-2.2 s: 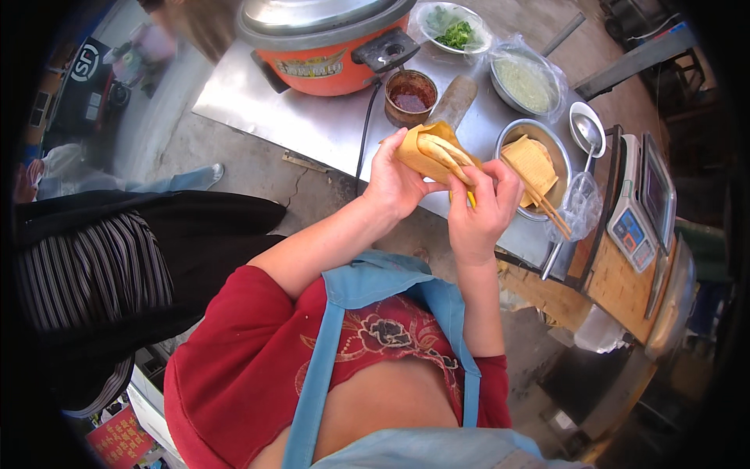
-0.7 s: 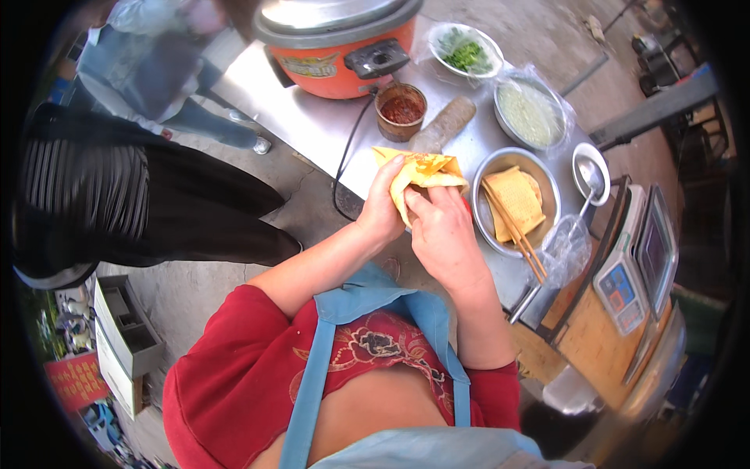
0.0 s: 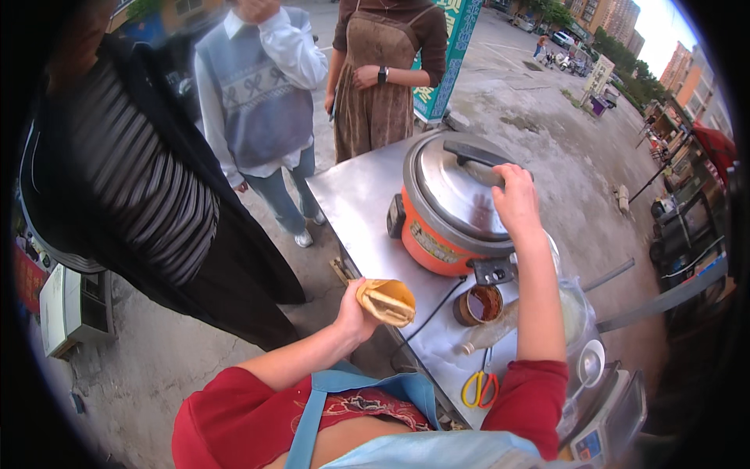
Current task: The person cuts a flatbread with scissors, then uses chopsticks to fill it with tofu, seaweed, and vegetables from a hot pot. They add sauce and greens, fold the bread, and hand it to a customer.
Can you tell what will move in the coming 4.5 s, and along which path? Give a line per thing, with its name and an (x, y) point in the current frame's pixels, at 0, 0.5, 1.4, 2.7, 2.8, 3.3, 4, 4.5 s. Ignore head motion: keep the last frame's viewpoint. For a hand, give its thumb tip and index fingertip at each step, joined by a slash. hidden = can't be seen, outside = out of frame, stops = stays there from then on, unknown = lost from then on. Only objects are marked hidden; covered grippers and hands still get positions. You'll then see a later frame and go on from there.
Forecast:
flatbread in yellow paper wrapper: (387, 303) (356, 284) (435, 345) (404, 368) (412, 386) (398, 403) (330, 393) (308, 430)
metal pot lid with black handle: (469, 185) (493, 172) outside outside outside outside (447, 436) (427, 361)
left hand: (361, 278)/(386, 278) (334, 259)/(362, 264) (447, 310)/(458, 332) (408, 340)/(428, 348) (412, 358)/(436, 366) (392, 381)/(418, 388) (311, 367)/(340, 370) (288, 407)/(308, 412)
right hand: (498, 190)/(497, 174) (529, 151)/(525, 139) outside outside outside outside (450, 449)/(444, 446) (448, 353)/(460, 345)

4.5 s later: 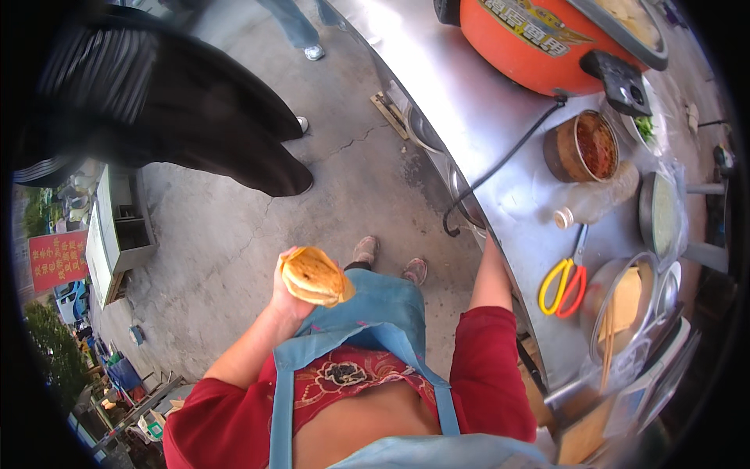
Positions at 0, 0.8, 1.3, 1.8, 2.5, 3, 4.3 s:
flatbread in yellow paper wrapper: (315, 278) (306, 268) (381, 240) (435, 218) (403, 187) (392, 168) (378, 154)
pair of wooden chopsticks: (608, 340) (608, 340) (608, 340) (615, 331) (710, 131) (721, 143) (668, 100)
left hand: (294, 248)/(317, 253) (288, 236)/(312, 244) (375, 192)/(410, 219) (435, 165)/(463, 192) (382, 144)/(413, 155) (371, 116)/(406, 128) (355, 111)/(388, 116)
right hand: (491, 195)/(505, 188) (456, 208)/(464, 203) (504, 335)/(509, 333) (608, 356)/(611, 350) unknown

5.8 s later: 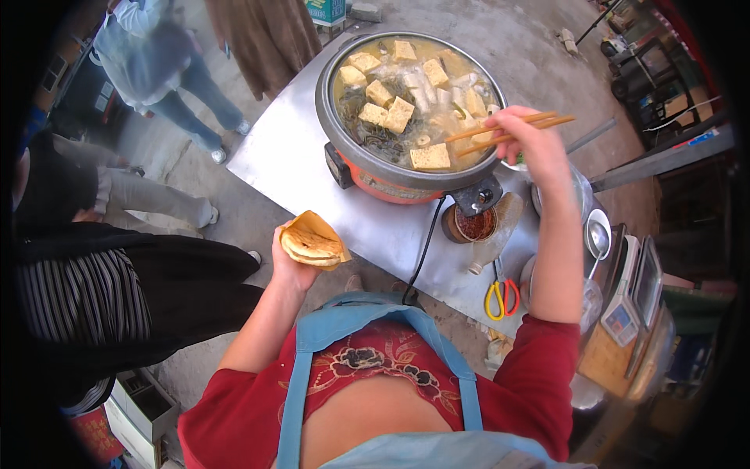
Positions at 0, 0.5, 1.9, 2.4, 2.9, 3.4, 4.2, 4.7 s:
pair of wooden chopsticks: (510, 131) (514, 125) (477, 94) (450, 91) (484, 78) (547, 56) (499, 66) (547, 50)
right hand: (506, 112)/(496, 124) (501, 107)/(495, 116) (471, 74)/(465, 82) (457, 67)/(447, 79) (478, 51)/(469, 67) (551, 31)/(544, 41) (510, 51)/(501, 55) (560, 25)/(548, 33)

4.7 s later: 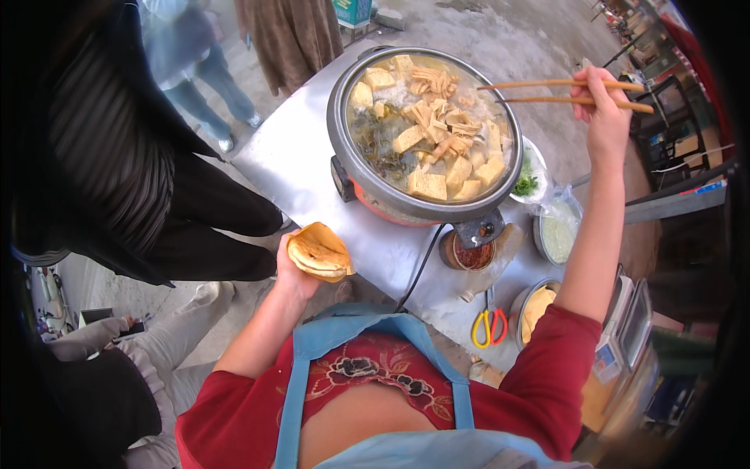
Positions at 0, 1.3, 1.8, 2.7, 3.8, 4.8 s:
flatbread in yellow paper wrapper: (320, 252) (328, 236) (340, 228) (331, 199) (333, 215) (333, 201)
pair of wooden chopsticks: (565, 94) (556, 136) (547, 118) (502, 142) (358, 186) (468, 155)
left hand: (293, 233)/(312, 227) (303, 216)/(326, 212) (306, 206)/(337, 200) (286, 180)/(329, 170) (294, 190)/(331, 181) (296, 187)/(324, 175)
right hand: (582, 71)/(569, 77) (568, 113)/(560, 123) (549, 94)/(543, 103) (531, 118)/(513, 123) (359, 226)/(352, 217) (493, 145)/(464, 134)

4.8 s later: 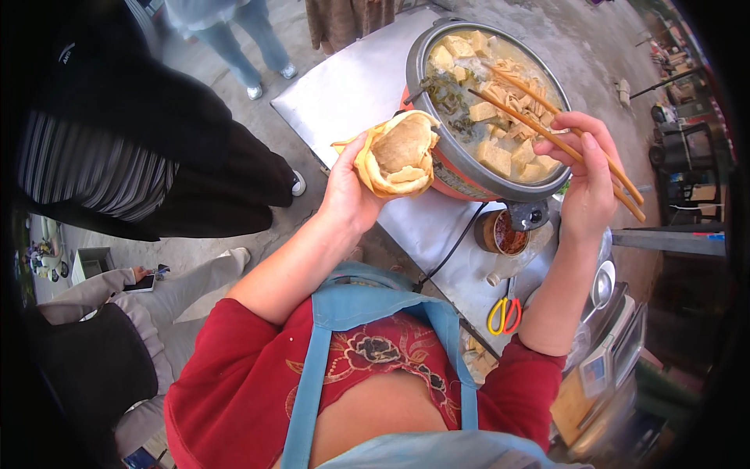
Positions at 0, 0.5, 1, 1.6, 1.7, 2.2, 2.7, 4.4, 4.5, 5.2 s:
pair of wooden chopsticks: (560, 138) (527, 115) (589, 133) (598, 127) (621, 121) hidden hidden (541, 122) (529, 120) (676, 71)
dark green seaweed strips: (449, 100) (451, 101) (491, 91) (494, 88) (516, 80) (560, 40) outside (457, 99) (457, 99) (502, 40)
right hand: (586, 136)/(559, 118) (539, 100)/(520, 98) (610, 131)/(597, 124) (630, 136)/(615, 131) (651, 132)/(638, 126) unknown

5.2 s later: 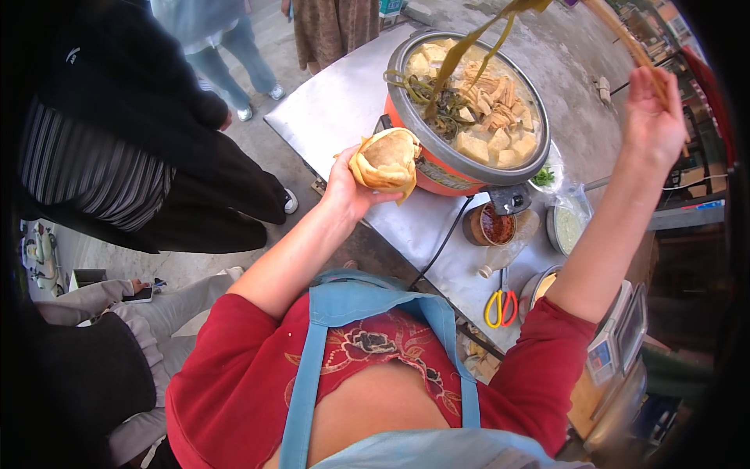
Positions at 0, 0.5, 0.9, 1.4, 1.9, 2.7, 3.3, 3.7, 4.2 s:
flatbread in yellow paper wrapper: (384, 161) (386, 162) (385, 166) (383, 170) (404, 185) (412, 188) stops
pair of wooden chopsticks: (633, 49) (598, 82) (550, 123) (477, 182) (521, 207) (570, 119) (594, 149) (527, 202) (553, 165)
dark green seaweed strips: (475, 45) (445, 82) (415, 121) (378, 171) (398, 182) (401, 185) (407, 178) hidden hidden
beige tofu skin piece: hidden hidden hidden (490, 93) (490, 93) (497, 87) (502, 96) (414, 182) (408, 181)

